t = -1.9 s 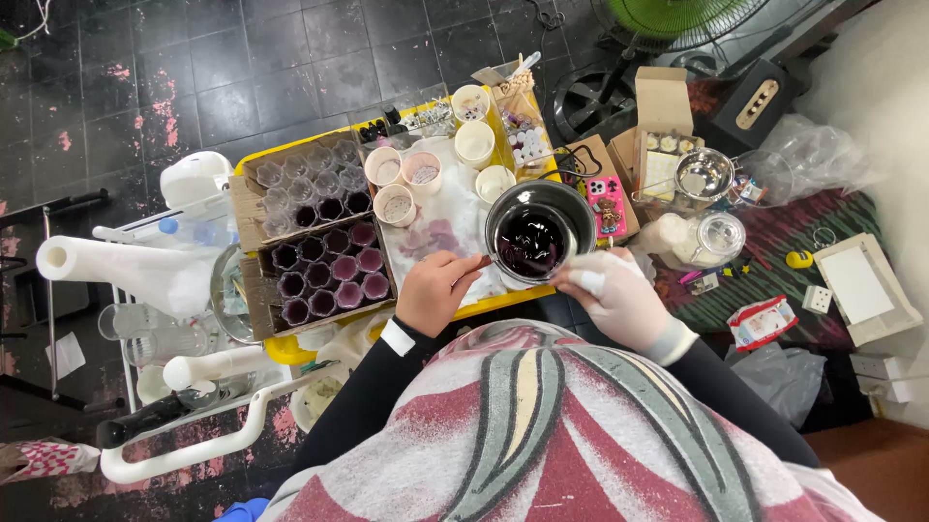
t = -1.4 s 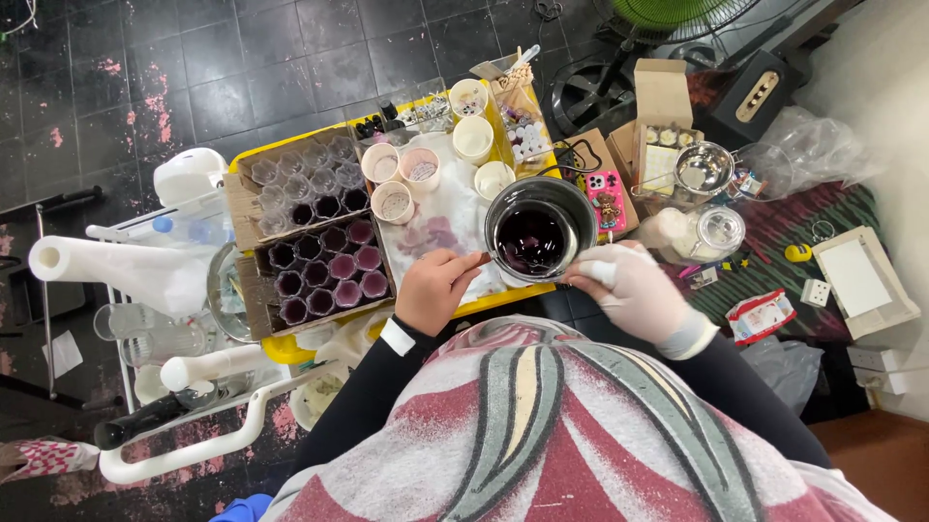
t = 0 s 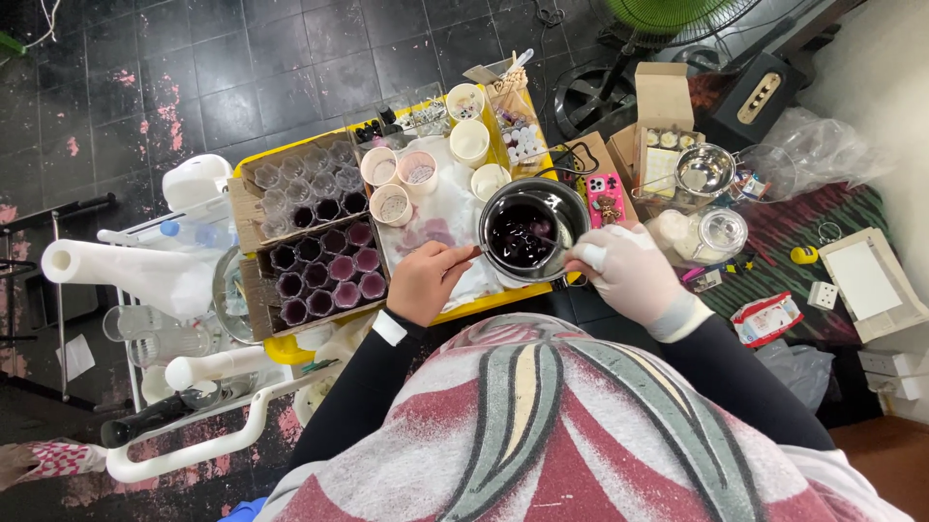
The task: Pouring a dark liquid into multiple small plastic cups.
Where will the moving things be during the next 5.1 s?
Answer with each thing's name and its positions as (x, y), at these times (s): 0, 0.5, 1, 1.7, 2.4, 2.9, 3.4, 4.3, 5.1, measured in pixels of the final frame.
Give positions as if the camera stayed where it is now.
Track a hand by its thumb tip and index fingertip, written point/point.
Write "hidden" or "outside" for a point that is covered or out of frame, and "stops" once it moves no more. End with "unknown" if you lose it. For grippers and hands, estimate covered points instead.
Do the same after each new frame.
metal stirring spoon: (560, 244) (549, 233) (545, 239) (558, 233) (555, 273) (566, 262) (561, 262) (569, 252) (536, 265)
right hand: (575, 269)/(570, 263) (559, 257)/(563, 254) (565, 262)/(560, 258) (567, 247)/(570, 246) (577, 277)/(575, 276) (589, 268)/(587, 265) (580, 263)/(585, 262) (585, 246)/(588, 249) (548, 273)/(548, 269)

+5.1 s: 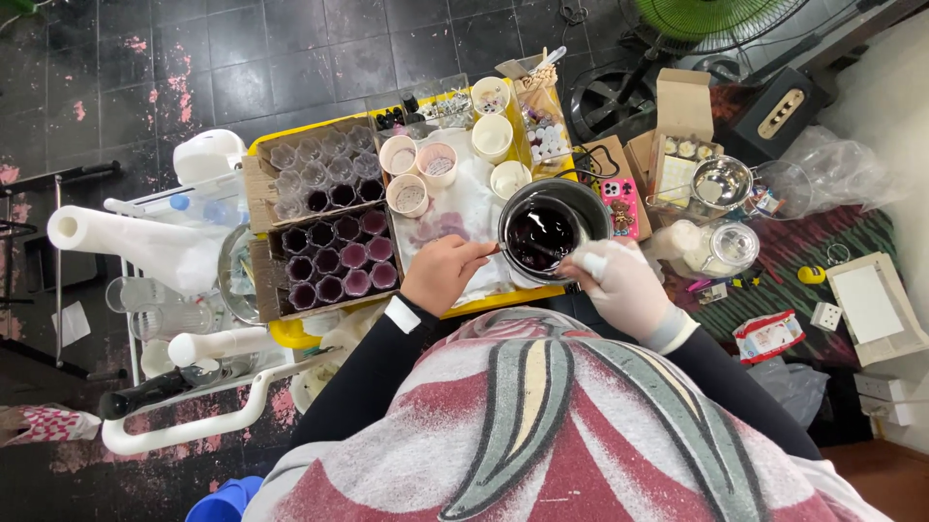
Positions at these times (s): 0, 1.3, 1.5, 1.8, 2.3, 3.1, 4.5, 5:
metal stirring spoon: (555, 264) (582, 250) (557, 268) (581, 245) (578, 241) (562, 271) (563, 240) (562, 241)
right hand: (566, 273)/(566, 269) (594, 255)/(601, 257) (570, 282)/(570, 280) (592, 252)/(597, 253) (597, 248)/(600, 257) (575, 282)/(578, 279) (575, 260)/(578, 261) (581, 261)/(579, 263)

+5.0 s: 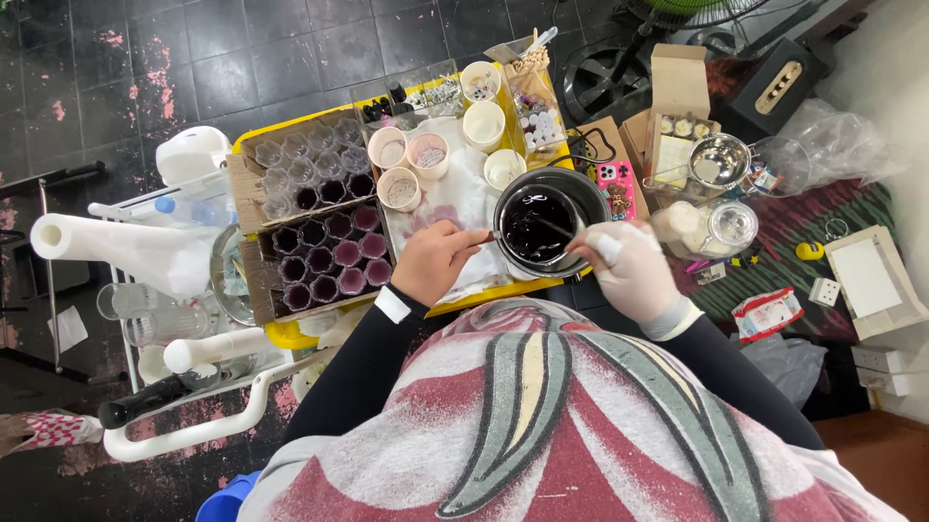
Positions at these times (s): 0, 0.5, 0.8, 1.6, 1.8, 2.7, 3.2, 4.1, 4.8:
metal stirring spoon: (557, 229) (557, 227) (562, 226) (557, 220) (566, 239) (572, 233) (558, 226) (549, 235) (551, 207)
right hand: (577, 249)/(575, 251) (575, 239)/(576, 243) (586, 235)/(585, 239) (587, 218)/(582, 225) (600, 220)/(595, 236) (611, 221)/(606, 235) (589, 208)/(586, 219) (575, 228)/(575, 236) (582, 198)/(576, 213)

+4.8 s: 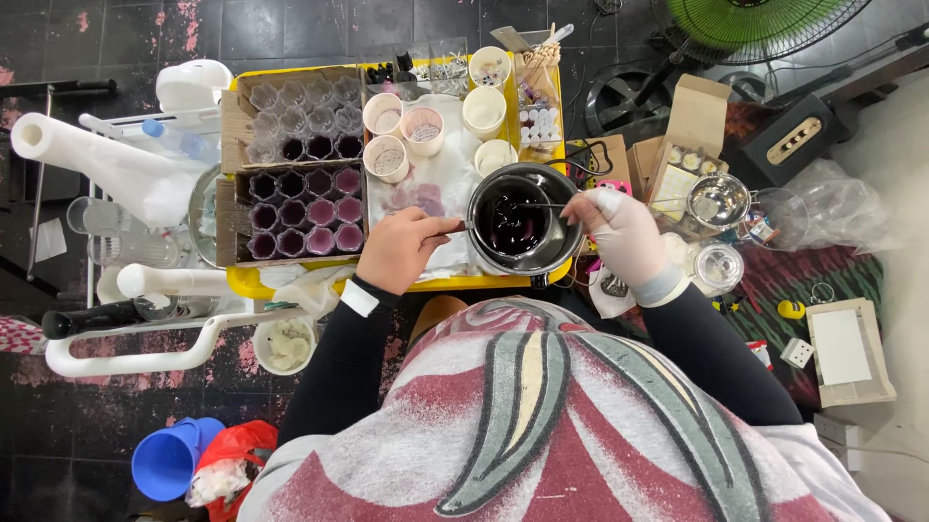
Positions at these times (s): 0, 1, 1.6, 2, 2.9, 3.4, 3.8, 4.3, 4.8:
metal stirring spoon: (543, 206) (544, 227) (540, 207) (528, 221) (525, 226) (540, 221) (543, 220) (555, 206) (537, 210)
left hand: (447, 240)/(456, 224) (446, 243)/(456, 227) (446, 243)/(456, 226) (448, 243)/(457, 227) (439, 239)/(436, 232) (442, 237)/(439, 231) (450, 237)/(448, 230) stops
right hand: (575, 203)/(567, 217) (576, 195)/(574, 220) (573, 189)/(564, 206) (564, 198)/(551, 213) (555, 200)/(549, 220) (570, 188)/(563, 203) (572, 187)/(565, 202) (590, 180)/(578, 197) (570, 192)/(564, 209)

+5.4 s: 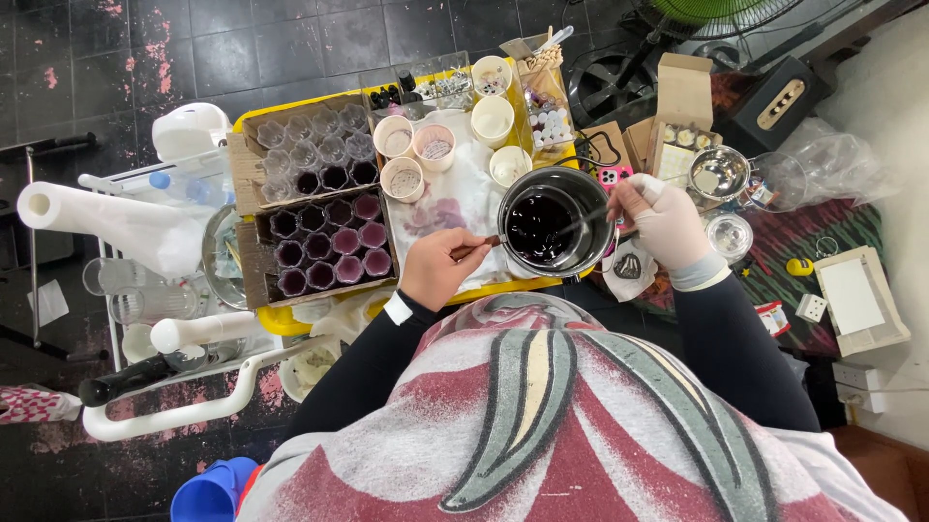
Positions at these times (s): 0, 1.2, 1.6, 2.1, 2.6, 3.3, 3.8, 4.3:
metal stirring spoon: (585, 219) (576, 209) (579, 208) (563, 226) (576, 213) (576, 208) (561, 226) (570, 201)
right hand: (621, 186)/(610, 201) (607, 185)/(597, 198) (609, 180)/(601, 198) (594, 196)/(589, 216) (610, 185)/(601, 200) (610, 181)/(599, 198) (593, 194)/(588, 215) (605, 181)/(594, 195)

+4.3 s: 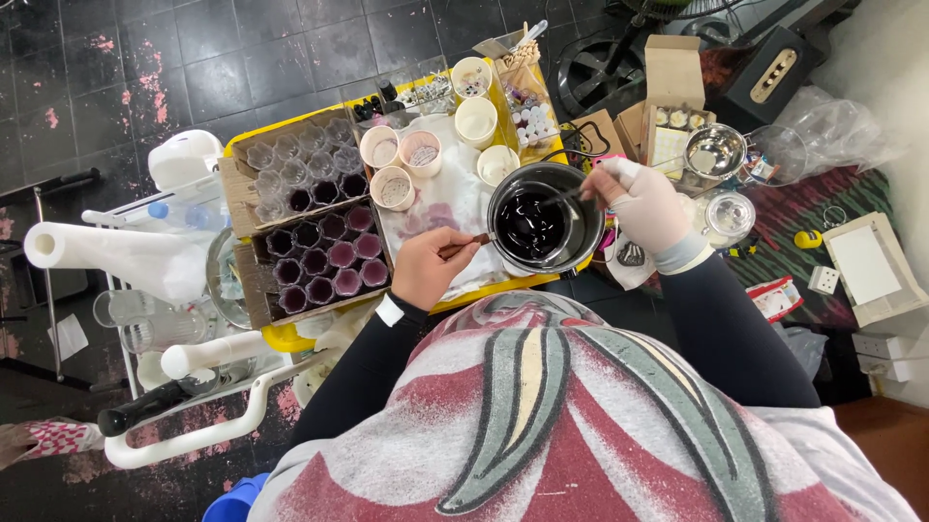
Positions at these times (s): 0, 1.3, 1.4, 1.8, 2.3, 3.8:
metal stirring spoon: (562, 197) (561, 197) (555, 212) (561, 218) (559, 211) (561, 198)

